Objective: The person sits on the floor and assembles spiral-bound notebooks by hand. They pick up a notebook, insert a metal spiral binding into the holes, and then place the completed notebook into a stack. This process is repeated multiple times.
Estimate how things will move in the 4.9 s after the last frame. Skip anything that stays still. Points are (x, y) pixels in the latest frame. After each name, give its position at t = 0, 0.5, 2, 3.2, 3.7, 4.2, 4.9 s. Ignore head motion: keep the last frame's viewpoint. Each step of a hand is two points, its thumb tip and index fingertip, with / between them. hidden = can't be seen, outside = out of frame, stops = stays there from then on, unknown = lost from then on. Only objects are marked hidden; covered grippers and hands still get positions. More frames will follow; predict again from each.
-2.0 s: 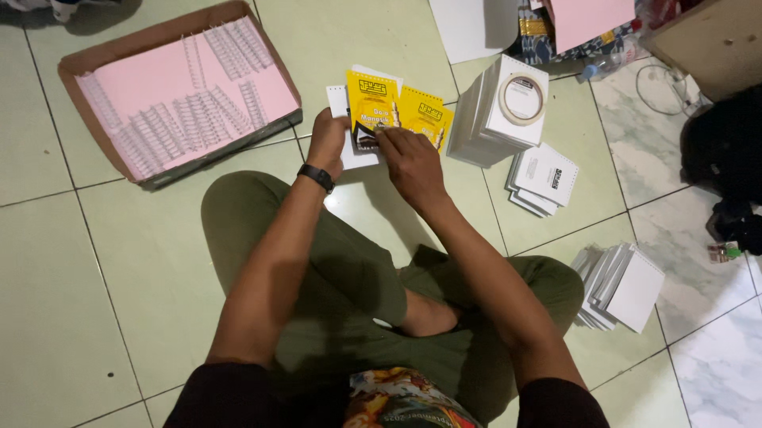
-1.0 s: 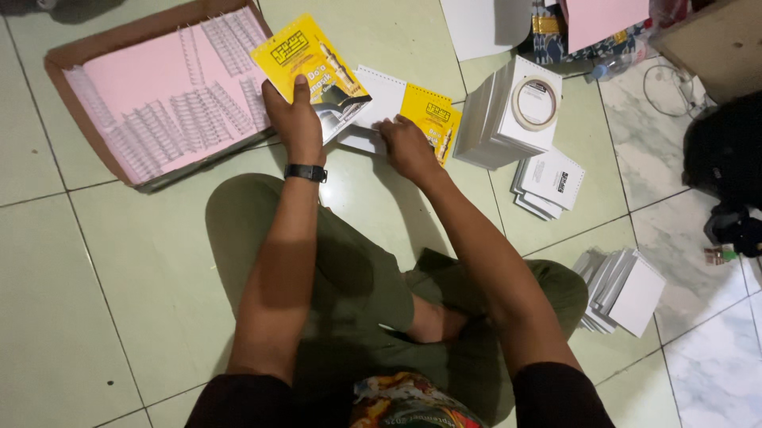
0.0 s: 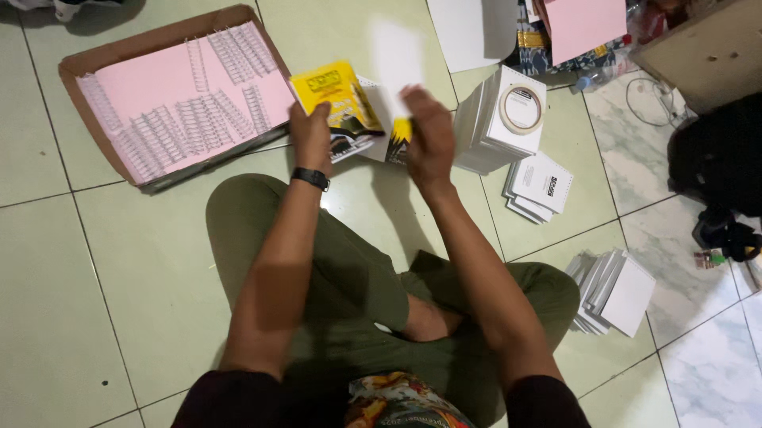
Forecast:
notebook with yellow cover and white back: (337, 109) (415, 149) (449, 184) (446, 195) (449, 187) (449, 191) (446, 195)
white punched back cover sheet: (399, 62) (416, 149) hidden hidden hidden hidden hidden
left hand: (330, 108)/(320, 103) (410, 147)/(384, 127) (438, 189)/(430, 172) (445, 193)/(432, 174) (443, 191)/(430, 166) (438, 197)/(433, 174) (444, 197)/(426, 172)
right hand: (415, 121)/(404, 99) (413, 180)/(426, 160) (452, 204)/(458, 193) (450, 222)/(461, 205) (457, 215)/(462, 200) (450, 208)/(456, 196) (443, 223)/(457, 204)

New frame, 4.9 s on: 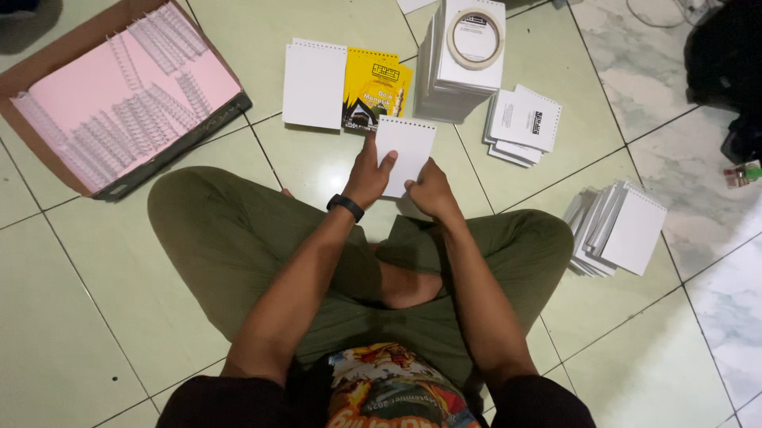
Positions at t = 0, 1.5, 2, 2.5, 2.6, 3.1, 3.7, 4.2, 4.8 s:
notebook with yellow cover and white back: (404, 155) (224, 10) (204, 9) (252, 46) (270, 52) (298, 74) (313, 79) (386, 133) (415, 190)
metal spiral binding: hidden hidden (172, 75) (404, 122) (429, 142) (395, 183) (396, 177) (457, 168) (478, 168)
metal spiral binding: hidden hidden (171, 77) (395, 126) (416, 143) (354, 185) stops
metal spiral binding: hidden hidden (174, 73) (412, 120) (440, 140) (416, 169) stops
left hand: (398, 157)/(377, 133) (209, 18)/(204, 1) (169, 11)/(140, 9) (234, 32)/(212, 8) (250, 36)/(225, 11) (285, 60)/(267, 38) (304, 63)/(262, 48) (386, 138)/(362, 103) (411, 192)/(402, 166)
right hand: (405, 185)/(421, 162) (240, 129)/(234, 107) (221, 110)/(220, 76) (391, 138)/(408, 118) (416, 159)/(435, 133) (442, 187)/(444, 177) (380, 192)/(404, 190) (451, 175)/(456, 163) (472, 176)/(493, 156)

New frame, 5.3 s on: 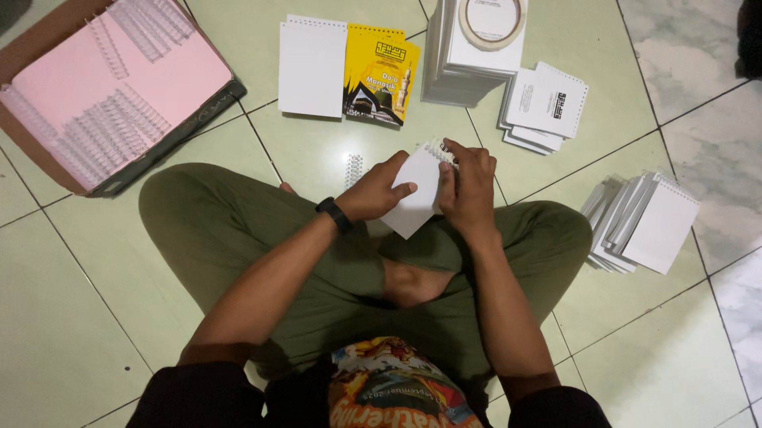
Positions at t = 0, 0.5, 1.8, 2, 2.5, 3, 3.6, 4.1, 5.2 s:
notebook with yellow cover and white back: (416, 193) (416, 199) (413, 214) (414, 214) (407, 214) (404, 214) (401, 205) (398, 199) (398, 193)
metal spiral binding: (442, 155) (453, 168) (452, 179) (453, 180) (446, 179) (443, 179) (442, 174) (434, 167) (433, 162)
left hand: (416, 189)/(414, 178) (417, 199)/(417, 183) (415, 213)/(436, 184) (413, 215)/(433, 185) (410, 212)/(424, 182) (409, 214)/(425, 184) (406, 206)/(415, 176) (399, 198)/(406, 176) (397, 190)/(406, 171)
right hand: (445, 169)/(447, 148) (444, 182)/(450, 161) (438, 180)/(439, 180) (439, 182)/(439, 182) (432, 182)/(438, 181) (432, 183)/(438, 188) (435, 182)/(440, 188) (432, 180)/(439, 183) (439, 181)/(450, 179)

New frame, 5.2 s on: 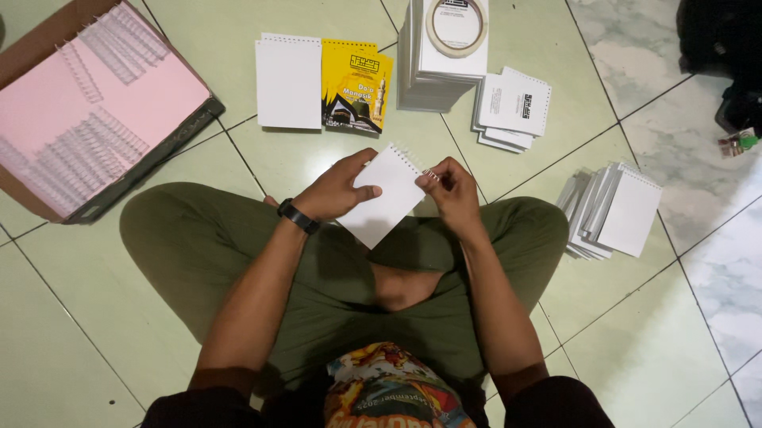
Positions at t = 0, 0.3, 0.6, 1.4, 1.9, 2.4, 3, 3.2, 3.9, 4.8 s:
notebook with yellow cover and white back: (382, 197) (381, 199) (381, 198) (385, 213) (391, 220) (392, 217) (388, 216) (385, 218) (381, 210) (388, 215)
metal spiral binding: (413, 165) (413, 167) (412, 167) (419, 183) (423, 187) (427, 186) (426, 193) (423, 194) (416, 184) (423, 184)
left hand: (381, 194)/(388, 175) (380, 196)/(386, 176) (381, 196)/(387, 175) (387, 211)/(399, 185) (393, 217)/(409, 190) (393, 215)/(408, 185) (391, 217)/(405, 183) (390, 215)/(404, 183) (386, 210)/(384, 173) (393, 216)/(401, 182)
right hand: (421, 184)/(431, 181) (430, 185)/(432, 187) (423, 190)/(430, 187) (418, 196)/(427, 195) (417, 189)/(414, 183) (414, 199)/(417, 189) (414, 209)/(416, 202) (417, 205)/(416, 208) (422, 189)/(419, 192) (407, 190)/(410, 177)

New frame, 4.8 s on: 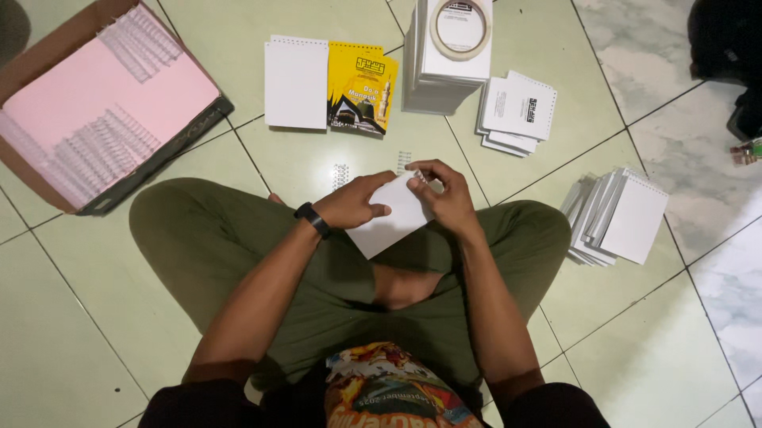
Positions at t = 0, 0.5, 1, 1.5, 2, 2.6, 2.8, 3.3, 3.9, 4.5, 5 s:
notebook with yellow cover and white back: (388, 214) (391, 201) (474, 142) (469, 155) (497, 205) (532, 212) (575, 221) (633, 213) (629, 226) stops
metal spiral binding: (424, 184) (423, 172) (478, 135) (469, 154) (500, 276) (539, 200) (601, 178) (653, 179) (652, 187) (652, 195) (659, 203)
left hand: (393, 215)/(402, 182) (389, 204)/(393, 176) (460, 147)/(464, 125) (449, 152)/(462, 139) (491, 210)/(500, 209) (522, 241)/(526, 222) (503, 256)/(508, 221) (475, 218)/(473, 209) (728, 198)/(671, 189) (665, 151)/(595, 170) (696, 184)/(615, 176)
right hand: (408, 189)/(410, 177) (415, 189)/(424, 180) (470, 158)/(478, 154) (478, 164)/(481, 155) (513, 197)/(532, 193) (551, 243)/(577, 232) (601, 259)/(622, 251) (656, 248)/(676, 251) (699, 250)/(636, 233) (747, 256)/(673, 236) (720, 222)/(650, 207)

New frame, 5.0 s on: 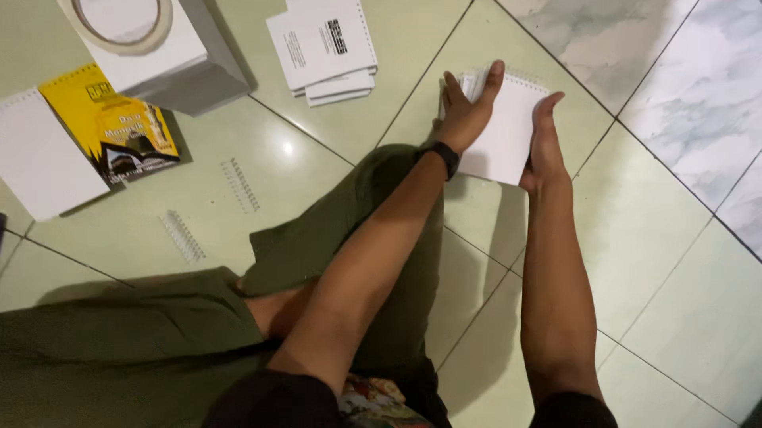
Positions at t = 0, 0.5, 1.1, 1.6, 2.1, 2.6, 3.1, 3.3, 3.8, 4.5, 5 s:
notebook with yellow cover and white back: (502, 128) (499, 130) (486, 131) stops
metal spiral binding: (519, 81) (511, 79) (498, 82) stops
stack of white spiral-bound notebooks: (495, 131) (488, 130) (477, 130) stops
white page block with black logo: (326, 39) (326, 39) (323, 34) (320, 36) (279, 134) (264, 138) (266, 137) (265, 133) (270, 134) (272, 129) (274, 127)
left hand: (497, 73)/(446, 80) (477, 106)/(424, 74) (199, 213)/(197, 209) (207, 208)/(206, 202) (244, 208)/(174, 155) (224, 165)/(218, 154) (226, 161)/(217, 150) (217, 160)/(214, 144) (226, 161)/(221, 149) stops
right hand: (563, 97)/(501, 99) (584, 87)/(563, 97) (335, 49)/(355, 49) (328, 57)/(352, 50) (290, 155)/(296, 144) (269, 161)/(272, 132) (270, 155)/(271, 132) (273, 152)/(275, 136) (268, 156)/(287, 126) (278, 152)/(285, 138) (275, 153)/(285, 142)

